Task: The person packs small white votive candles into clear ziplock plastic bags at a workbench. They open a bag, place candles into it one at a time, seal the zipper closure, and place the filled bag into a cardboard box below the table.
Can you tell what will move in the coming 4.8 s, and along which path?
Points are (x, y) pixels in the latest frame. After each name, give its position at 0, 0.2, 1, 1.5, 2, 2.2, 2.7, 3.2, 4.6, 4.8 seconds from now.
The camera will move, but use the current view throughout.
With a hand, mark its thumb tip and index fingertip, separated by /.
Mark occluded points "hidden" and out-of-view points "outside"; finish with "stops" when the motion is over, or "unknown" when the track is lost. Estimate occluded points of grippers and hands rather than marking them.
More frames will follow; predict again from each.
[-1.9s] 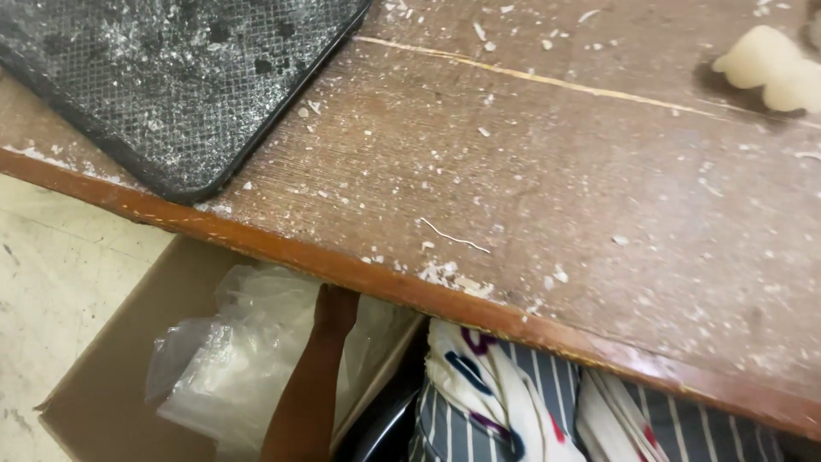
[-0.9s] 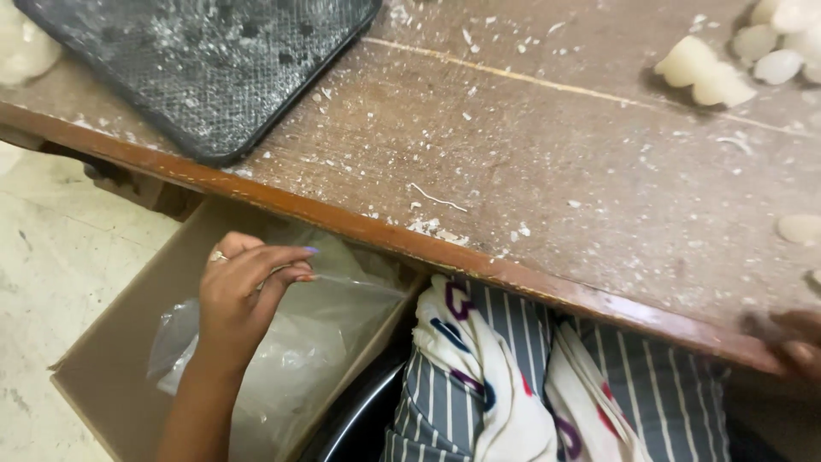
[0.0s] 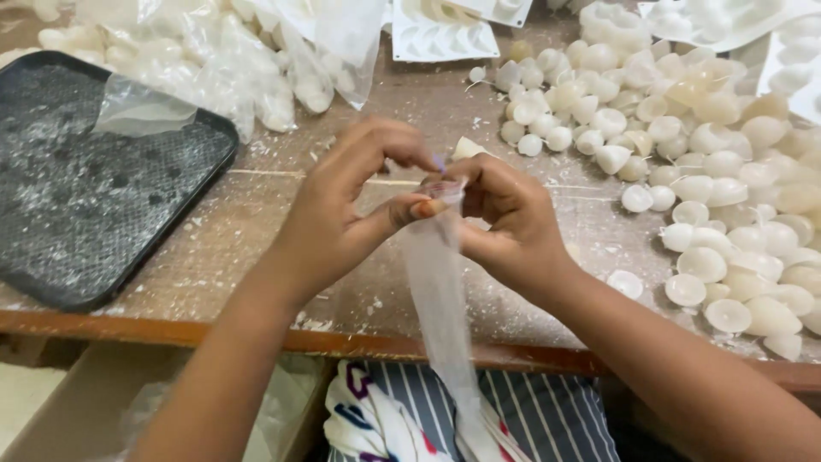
clear ziplock bag: (440, 289) (484, 275) (457, 231) (456, 218) (479, 221) (491, 236) (473, 241) (452, 220) (444, 206) (446, 205)
left hand: (439, 224)/(440, 180) (439, 202)/(434, 188) (487, 210)/(481, 196) (533, 296)/(522, 279) (522, 294)/(544, 249) (499, 260)/(529, 198) (466, 292)/(493, 204) (473, 260)/(479, 175) (487, 259)/(477, 143) (487, 257)/(477, 143)
right hand: (434, 221)/(439, 199) (450, 211)/(460, 186) (500, 242)/(487, 233) (477, 282)/(475, 275) (475, 257)/(470, 263) (472, 262)/(457, 226) (506, 291)/(462, 254) (498, 259)/(485, 213) (604, 171)/(603, 134) (609, 158)/(607, 139)

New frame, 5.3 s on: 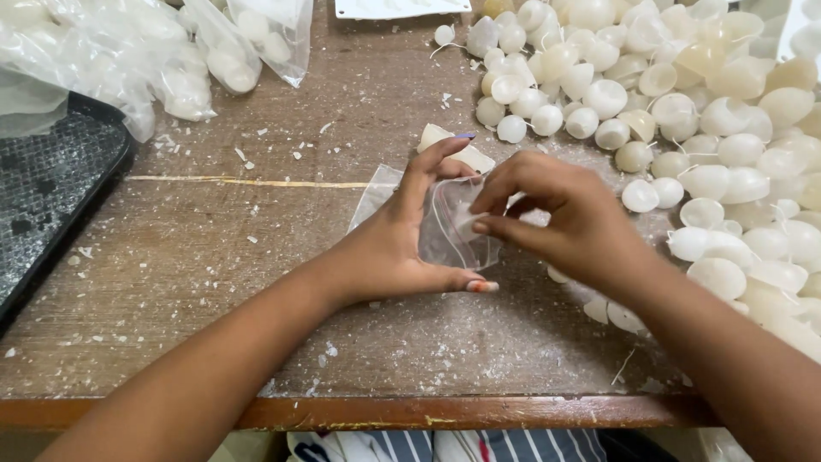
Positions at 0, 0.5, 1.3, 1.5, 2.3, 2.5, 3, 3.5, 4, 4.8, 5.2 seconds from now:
clear ziplock bag: (430, 225) (426, 214) (429, 225) (429, 226) (435, 229) (435, 229) (434, 234) (427, 235) (430, 233) (415, 234) (415, 234)
small white candle: (470, 223) (411, 247) stops
small white candle: (579, 80) (579, 80) (579, 80) (579, 80) (583, 93) (565, 122) (453, 234) hidden hidden (410, 227) (410, 227)
small white candle: (704, 181) (704, 181) (704, 181) (704, 181) (704, 181) (704, 181) (704, 181) (704, 181) (704, 181) (680, 164) (488, 249)
left hand: (480, 296)/(458, 137) (472, 280)/(443, 121) (466, 299)/(459, 129) (465, 302)/(460, 130) (465, 309)/(472, 138) (462, 310)/(468, 140) (461, 317)/(476, 154) (459, 307)/(480, 162) (457, 306)/(481, 159) (413, 228)/(399, 81) (430, 230)/(425, 109)
right hand: (487, 224)/(483, 213) (560, 145)/(546, 144) (576, 182)/(574, 119) (596, 176)/(604, 124) (577, 105)/(583, 49) (577, 133)/(572, 91) (474, 256)/(466, 225) (462, 282)/(434, 250) (682, 172)/(672, 151) (686, 175)/(704, 144) (504, 251)/(489, 223)

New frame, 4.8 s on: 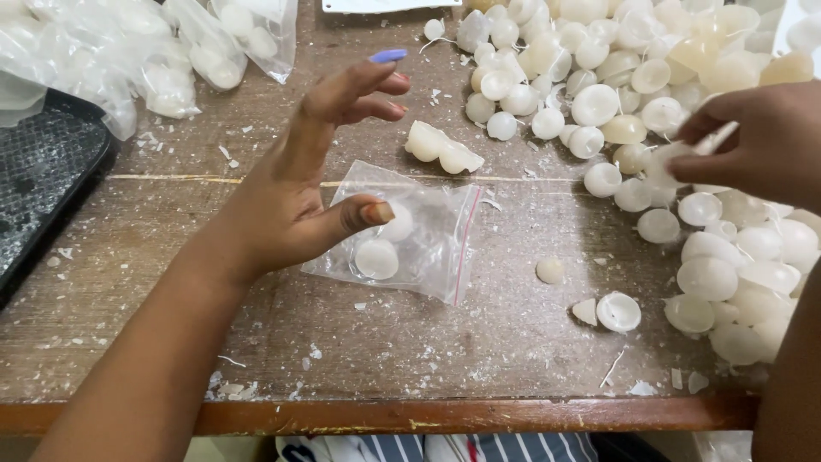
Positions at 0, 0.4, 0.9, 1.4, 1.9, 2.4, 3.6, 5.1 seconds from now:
clear ziplock bag: (395, 235) (395, 235) (386, 245) (369, 245) (368, 255) (359, 225) (439, 221) (438, 237)
small white candle: (376, 259) (376, 259) (376, 259) (376, 259) (354, 278) hidden (399, 252) (404, 255)
small white candle: (394, 222) (394, 222) (394, 222) hidden hidden hidden (445, 260) (450, 264)
small white candle: (668, 166) (473, 252) (436, 247) (436, 247) (416, 246) hidden (465, 226) (474, 232)
left hand: (391, 233)/(374, 81) (410, 234)/(404, 110) (412, 237)/(415, 111) (415, 228)/(426, 152) (430, 241)/(419, 218) (444, 308)/(443, 280) (382, 166)/(369, 147) (424, 196)/(401, 149)
right hand: (675, 176)/(693, 144) (491, 254)/(477, 225) (476, 262)/(466, 234) (474, 256)/(461, 238) (478, 235)/(461, 221) (486, 230)/(461, 202) (564, 184)/(560, 131) (536, 203)/(537, 164)

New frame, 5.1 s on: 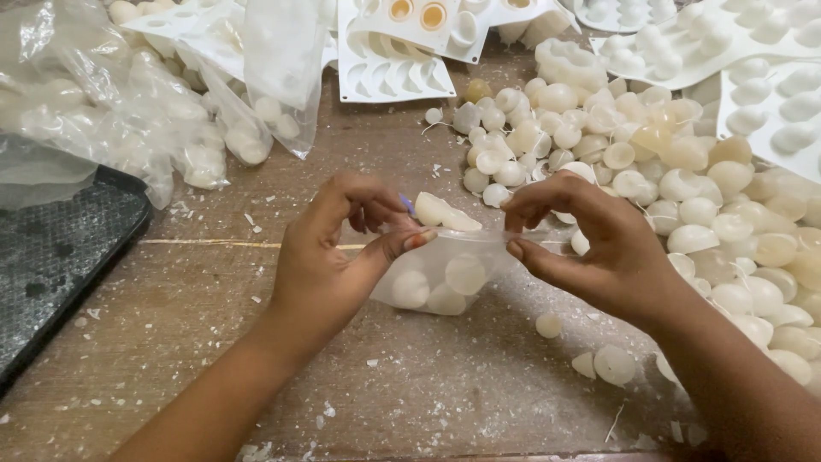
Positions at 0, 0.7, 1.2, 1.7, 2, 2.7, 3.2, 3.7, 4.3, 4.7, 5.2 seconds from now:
clear ziplock bag: (439, 271) (447, 273) (454, 277) (457, 282) (460, 284) (460, 284) (457, 282) (455, 281) (463, 287) stops
small white candle: (445, 299) (447, 301) (450, 303) (451, 303) (451, 305) stops
left hand: (422, 242)/(403, 204) (430, 250)/(406, 229) (434, 260)/(416, 242) (441, 269)/(426, 253) (444, 274)/(429, 258) (453, 282)/(440, 266) (452, 287)/(443, 271) (451, 292)/(447, 275) (454, 288)/(446, 249) (442, 290)/(443, 266) (457, 288)/(447, 258)
right hand: (516, 249)/(515, 216) (512, 255)/(515, 218) (505, 263)/(512, 217) (503, 270)/(508, 223) (499, 273)/(508, 227) (496, 277)/(510, 243) (492, 283)/(501, 252) (483, 292)/(493, 273) (486, 302)/(496, 275) (487, 303)/(485, 267) (480, 296)/(481, 271)

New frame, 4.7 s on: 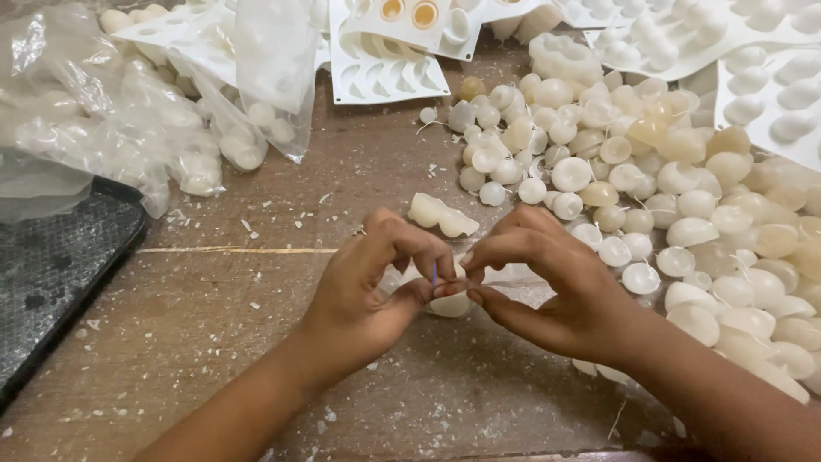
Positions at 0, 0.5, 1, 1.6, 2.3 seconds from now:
left hand: (433, 289)/(432, 266) (447, 287)/(436, 257) (451, 282)/(439, 269) (434, 265)/(417, 261) (426, 265)/(418, 265)
right hand: (478, 300)/(473, 265) (470, 294)/(470, 269) (471, 286)/(475, 270) (490, 274)/(496, 268) (491, 266)/(494, 262)

